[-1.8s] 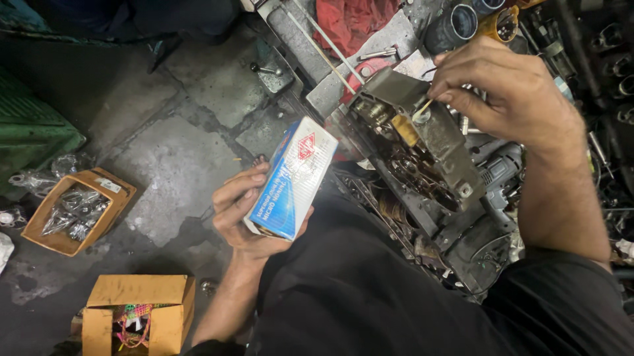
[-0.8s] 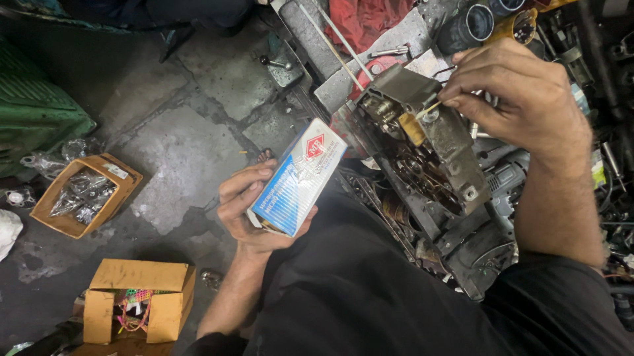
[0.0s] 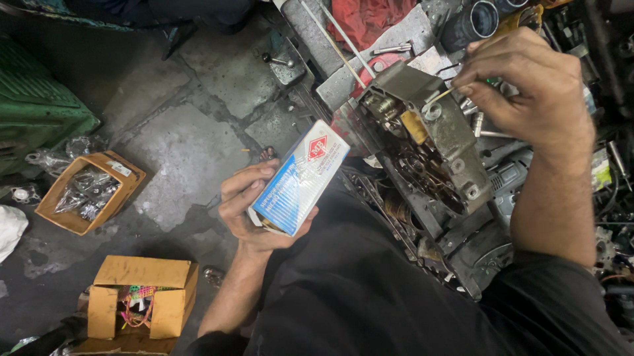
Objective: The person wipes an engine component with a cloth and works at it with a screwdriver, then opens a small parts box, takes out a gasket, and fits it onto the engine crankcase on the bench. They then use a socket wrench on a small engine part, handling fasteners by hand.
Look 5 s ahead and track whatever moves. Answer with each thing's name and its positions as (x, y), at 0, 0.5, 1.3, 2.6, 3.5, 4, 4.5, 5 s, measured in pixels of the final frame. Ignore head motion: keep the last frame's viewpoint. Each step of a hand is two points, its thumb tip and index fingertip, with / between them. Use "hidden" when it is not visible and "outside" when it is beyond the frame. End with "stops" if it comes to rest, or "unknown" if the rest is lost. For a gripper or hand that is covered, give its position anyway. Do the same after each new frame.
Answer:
blue and white parts box: (299, 179) (305, 182) (317, 172) (308, 159) (295, 126) (293, 134) (272, 141) (271, 141)
thin wooden matchstick: (440, 95) (447, 93) (438, 99) (430, 157) (422, 129) (432, 128) stops
left hand: (317, 208)/(258, 185) (321, 209)/(265, 186) (332, 201)/(281, 170) (317, 189)/(264, 157) (298, 160)/(250, 112) (297, 161)/(254, 120) (277, 169)/(230, 128) (276, 169)/(230, 128)
right hand: (457, 82)/(466, 78) (464, 79)/(474, 75) (452, 87)/(461, 82) (446, 162)/(463, 167) (428, 141)/(448, 147) (430, 141)/(447, 148) (424, 140)/(440, 149) (429, 136)/(445, 147)

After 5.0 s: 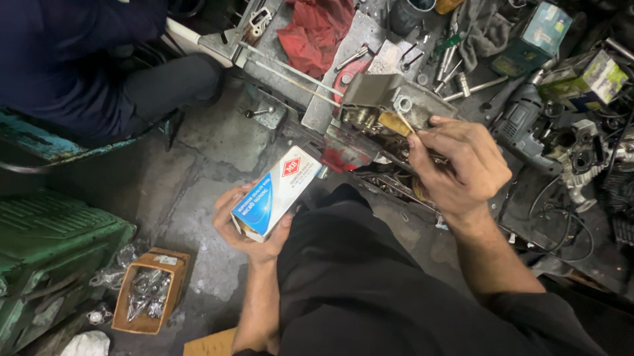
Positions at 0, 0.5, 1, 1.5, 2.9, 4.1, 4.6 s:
blue and white parts box: (276, 193) (277, 189) (281, 190) (269, 195) (284, 189) (342, 235) (414, 250)
thin wooden matchstick: (405, 122) (404, 112) (402, 114) (403, 121) (415, 113) hidden hidden
left hand: (290, 215)/(237, 198) (290, 213)/(237, 196) (292, 214)/(239, 193) (282, 220)/(229, 201) (293, 214)/(242, 194) (340, 267)/(289, 220) (394, 280)/(396, 210)
right hand: (411, 130)/(429, 134) (410, 126)/(427, 127) (410, 123)/(427, 124) (412, 131)/(430, 133) (423, 121)/(441, 127) (415, 248)/(429, 167) (444, 278)/(452, 221)

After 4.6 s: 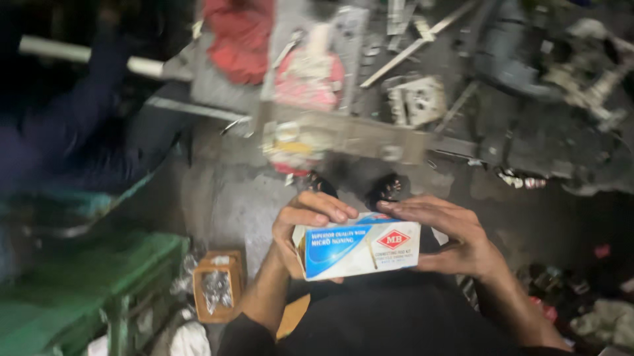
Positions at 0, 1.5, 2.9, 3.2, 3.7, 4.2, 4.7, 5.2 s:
blue and white parts box: (359, 248) outside hidden hidden hidden hidden hidden hidden
left hand: (343, 280)/(323, 220) outside outside outside (605, 312)/(603, 305) (467, 227)/(442, 218) (413, 157)/(404, 147) (417, 113)/(420, 102)
right hand: (402, 263)/(395, 209) outside outside outside/(625, 292) (575, 283)/(545, 299) (483, 215)/(466, 216) (465, 114)/(456, 117) (397, 18)/(380, 20)

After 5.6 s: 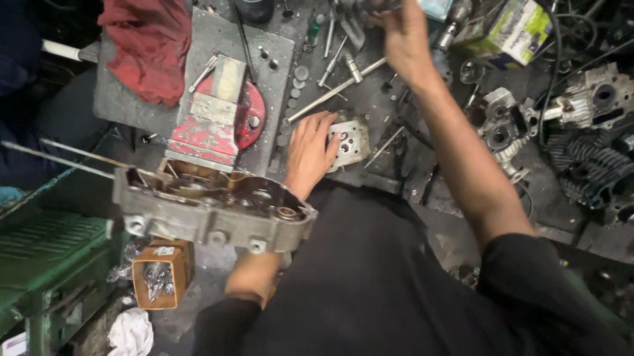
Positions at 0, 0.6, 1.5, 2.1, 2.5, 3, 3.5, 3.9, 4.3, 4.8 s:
small square aluminium cylinder head: (344, 142) (334, 141) (341, 174) (341, 176) (342, 173) (345, 175) stops
long steel socket tool: hidden (596, 126) (448, 143) (424, 148) (396, 167) (390, 161) (375, 165) (371, 166) (373, 153) (381, 149)
left hand: (338, 135)/(333, 114) (347, 135)/(339, 108) (368, 191)/(353, 188) (340, 175)/(340, 166) stops
right hand: (383, 4)/outside (597, 125)/(580, 120) (442, 150)/(447, 120) (414, 156)/(418, 133) (390, 173)/(388, 171) (382, 166)/(379, 162) (369, 167)/(361, 166) (365, 175)/(363, 167) (368, 163)/(368, 154) (372, 158)/(370, 153)

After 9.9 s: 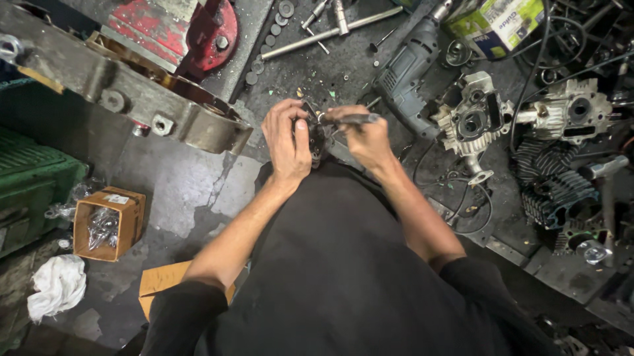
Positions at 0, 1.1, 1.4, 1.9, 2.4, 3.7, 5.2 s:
small square aluminium cylinder head: (313, 134) (312, 133) (311, 133) (310, 134) (303, 134) (293, 127) (323, 103)
long steel socket tool: (350, 119) (353, 126) (392, 104) (366, 46) stops
small round metal valve fitting: hidden hidden hidden hidden hidden (372, 121) (376, 173)
left hand: (303, 121)/(302, 114) (300, 122)/(303, 117) (300, 122)/(304, 118) (300, 121)/(297, 114) (286, 121)/(282, 112) (271, 117)/(253, 93) (372, 175)/(366, 164)
right hand: (345, 119)/(341, 117) (348, 125)/(343, 125) (382, 102)/(381, 98) (373, 49)/(393, 22) (323, 112)/(326, 103) (374, 125)/(370, 110) (376, 171)/(386, 172)

